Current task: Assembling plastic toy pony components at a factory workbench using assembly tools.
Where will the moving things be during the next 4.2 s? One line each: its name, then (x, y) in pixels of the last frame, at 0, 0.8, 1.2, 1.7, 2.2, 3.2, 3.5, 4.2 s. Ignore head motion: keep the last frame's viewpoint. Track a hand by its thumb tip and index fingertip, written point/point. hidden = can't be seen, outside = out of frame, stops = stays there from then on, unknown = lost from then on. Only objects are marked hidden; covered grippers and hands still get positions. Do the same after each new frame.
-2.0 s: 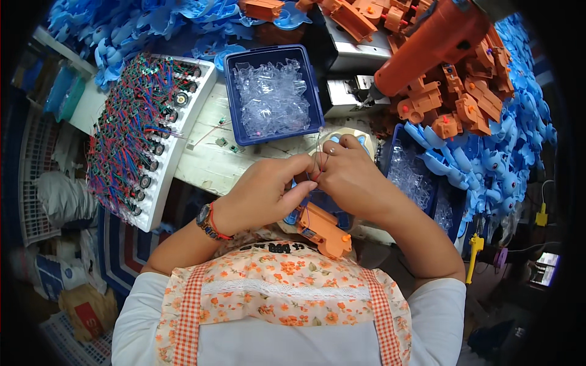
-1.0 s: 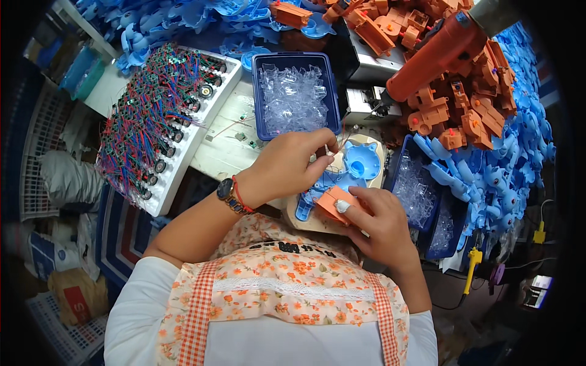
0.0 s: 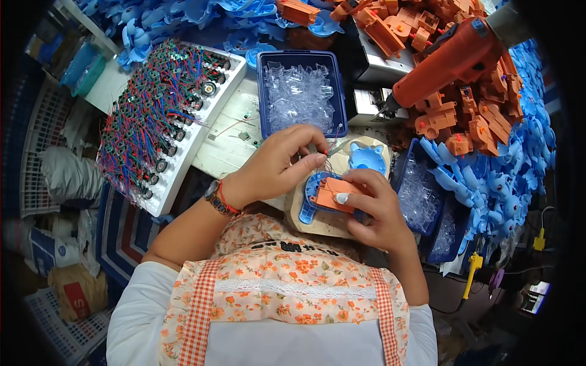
orange plastic gearbox with wires: (337, 195) (343, 196) (347, 195) (361, 199) stops
small round wired speaker: hidden hidden hidden (325, 205) (338, 191) (359, 169) stops
left hand: (320, 158)/(323, 150) (320, 212)/(333, 186) (326, 192)/(333, 167) (298, 130)/(333, 138) (315, 175)/(315, 169) (328, 190)/(335, 182) (325, 192)/(336, 189) (327, 190)/(333, 188)
right hand: (353, 217)/(341, 198) (362, 215)/(374, 199) (360, 210)/(373, 194) (305, 216)/(334, 193) (386, 199)/(386, 191) (367, 178)/(370, 173) (364, 172)/(368, 165) (363, 173)/(370, 163)

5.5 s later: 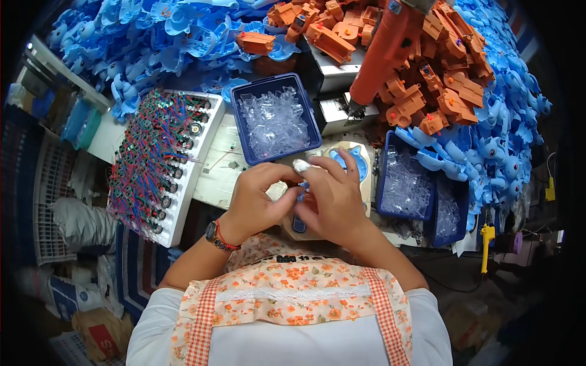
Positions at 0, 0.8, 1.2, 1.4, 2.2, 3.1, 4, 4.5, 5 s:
left hand: (294, 190)/(297, 181) (290, 193)/(291, 191) (291, 198)/(289, 199) (293, 203)/(289, 200) (296, 204)/(293, 196) (293, 203)/(288, 199) (297, 207)/(283, 198) (312, 186)/(313, 177) (301, 193)/(309, 182)
right hand: (300, 201)/(305, 175) (315, 193)/(308, 188) (313, 205)/(311, 200) (311, 206)/(310, 200) (324, 201)/(312, 199) (313, 206)/(311, 201) (307, 210)/(304, 203) (326, 227)/(330, 213) (311, 223)/(318, 205)

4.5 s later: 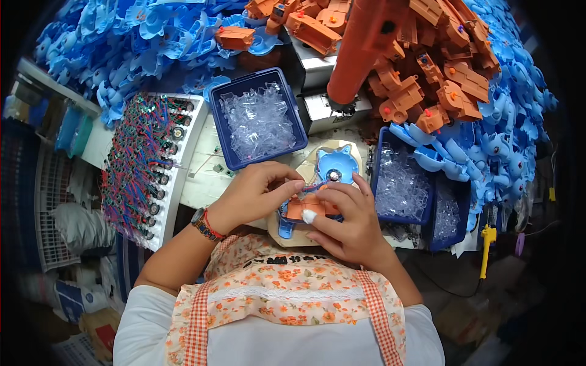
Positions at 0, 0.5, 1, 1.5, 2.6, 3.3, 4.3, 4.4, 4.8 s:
left hand: (297, 189)/(299, 179) (286, 197)/(294, 184) (285, 198)/(284, 186) (298, 200)/(300, 193) (294, 211)/(300, 204) (302, 215)/(302, 206) (302, 230)/(316, 210) stops
right hand: (312, 233)/(316, 219) (296, 229)/(303, 210) (344, 227)/(349, 222) (337, 223)/(339, 215) (343, 183)/(337, 175) (324, 206)/(321, 201) (344, 180)/(347, 168) (343, 181)/(345, 169) (344, 180)/(340, 175)

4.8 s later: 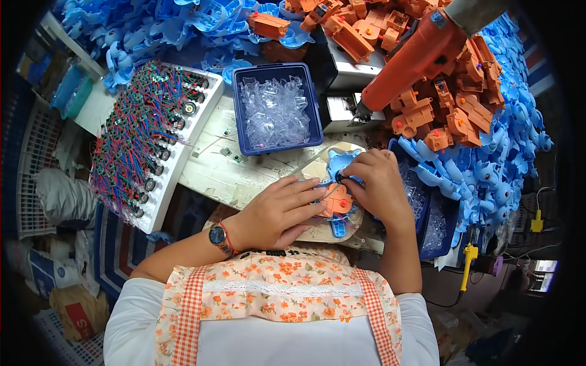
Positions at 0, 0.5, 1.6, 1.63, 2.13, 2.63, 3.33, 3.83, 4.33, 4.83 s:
left hand: (303, 226)/(327, 205) (306, 223)/(324, 198) (314, 197)/(321, 181) (313, 196)/(320, 179) (304, 208)/(322, 190) (308, 213)/(322, 194) (313, 215)/(322, 200) (300, 209)/(307, 198) (301, 210)/(309, 200) (311, 204)/(319, 195)
right hand: (350, 181)/(348, 176) (350, 223)/(356, 207) (339, 226)/(335, 217) (336, 227)/(333, 219) (340, 218)/(339, 212) (347, 211)/(350, 208) (327, 230)/(332, 215) (327, 220)/(332, 210) (309, 236)/(324, 208) (343, 217)/(343, 210)

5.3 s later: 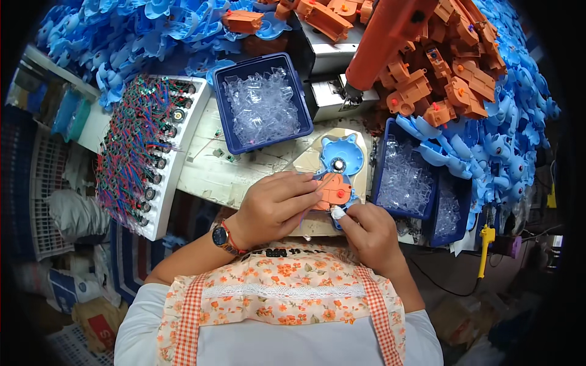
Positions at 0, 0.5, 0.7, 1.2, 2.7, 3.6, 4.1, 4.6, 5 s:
small clear plastic piece: hidden hidden hidden hidden hidden (449, 206) (419, 204) (357, 203) (359, 204)
left hand: (308, 207)/(319, 196) (313, 213)/(324, 198) (312, 213)/(326, 200) (313, 217)/(328, 210) (309, 214)/(315, 210) (295, 202)/(304, 201) (296, 209)/(308, 204) (303, 212)/(313, 207) (306, 217)/(316, 212)
right hand: (346, 226)/(340, 218) (352, 230)/(346, 221) (357, 220)/(350, 212) (352, 204)/(353, 198) (353, 212)/(359, 204) (446, 204)/(450, 205) (420, 213)/(425, 209) (356, 215)/(364, 205) (361, 216)/(366, 208)

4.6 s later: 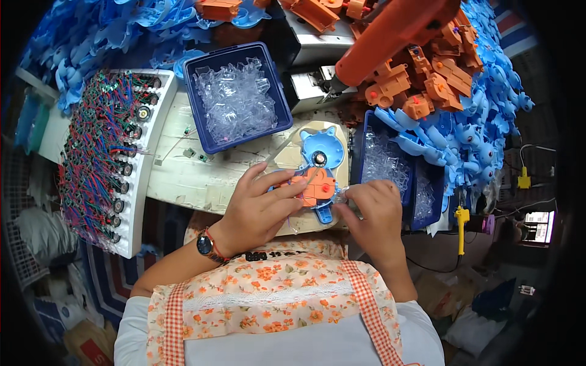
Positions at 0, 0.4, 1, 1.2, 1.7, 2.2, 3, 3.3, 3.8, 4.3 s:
left hand: (286, 209)/(297, 204) (290, 215)/(300, 208) (278, 208)/(288, 201) (279, 205)/(294, 195) (274, 208)/(288, 188) (277, 207)/(287, 183) (276, 203)/(286, 183) stops
right hand: (339, 208)/(348, 197) (345, 209)/(350, 201) (329, 203)/(335, 199) (407, 171)/(413, 164) (494, 176)/(498, 173) (479, 182)/(479, 180) (484, 170)/(479, 171) (477, 175)/(477, 170) (475, 174)/(474, 171) (476, 175)/(475, 174)

